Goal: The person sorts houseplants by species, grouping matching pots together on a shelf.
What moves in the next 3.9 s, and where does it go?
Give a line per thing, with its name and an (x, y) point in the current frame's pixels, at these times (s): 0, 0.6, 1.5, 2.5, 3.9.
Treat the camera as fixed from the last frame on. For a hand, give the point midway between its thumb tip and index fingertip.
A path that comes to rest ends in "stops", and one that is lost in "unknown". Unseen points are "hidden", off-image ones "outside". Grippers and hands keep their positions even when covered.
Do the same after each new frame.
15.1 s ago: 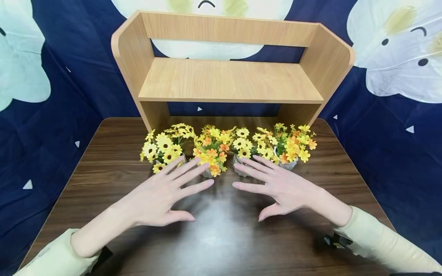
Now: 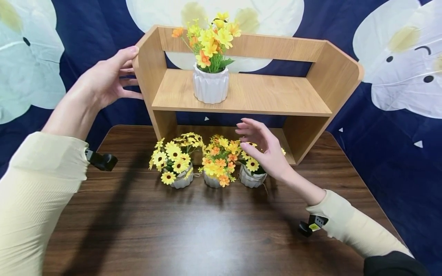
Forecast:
right hand: (236, 132) (237, 151) (232, 178) (223, 176) (216, 168)

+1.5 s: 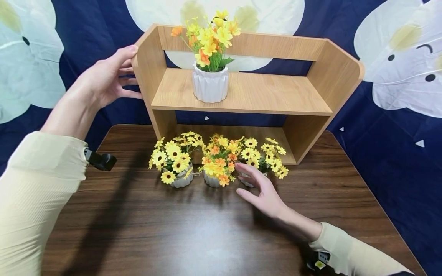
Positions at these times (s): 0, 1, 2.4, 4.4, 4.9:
white pot of yellow and orange flowers: (218, 162) (218, 162) (218, 161) (236, 150) (263, 135)
right hand: (232, 178) (223, 176) (216, 167) (227, 154) (255, 150)

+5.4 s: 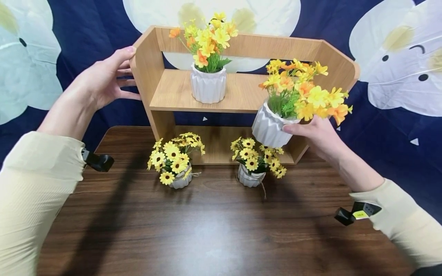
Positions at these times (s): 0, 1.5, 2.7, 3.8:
white pot of yellow and orange flowers: (287, 108) (287, 71) (283, 71) (282, 72)
right hand: (276, 117) (278, 76) (273, 76) (287, 81)

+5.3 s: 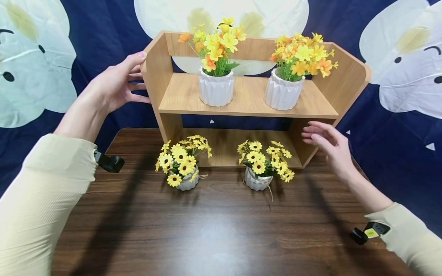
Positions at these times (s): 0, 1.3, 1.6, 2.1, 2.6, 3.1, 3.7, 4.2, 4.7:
twine-tied pot of dark-centered yellow daisies: (262, 166) (262, 166) (262, 166) (261, 164) (262, 165) (262, 164) (269, 154) (272, 145) (271, 140)
right hand: (307, 129) (277, 169) (265, 174) (257, 176) (255, 177) (257, 174) (263, 164) (266, 155) (265, 148)

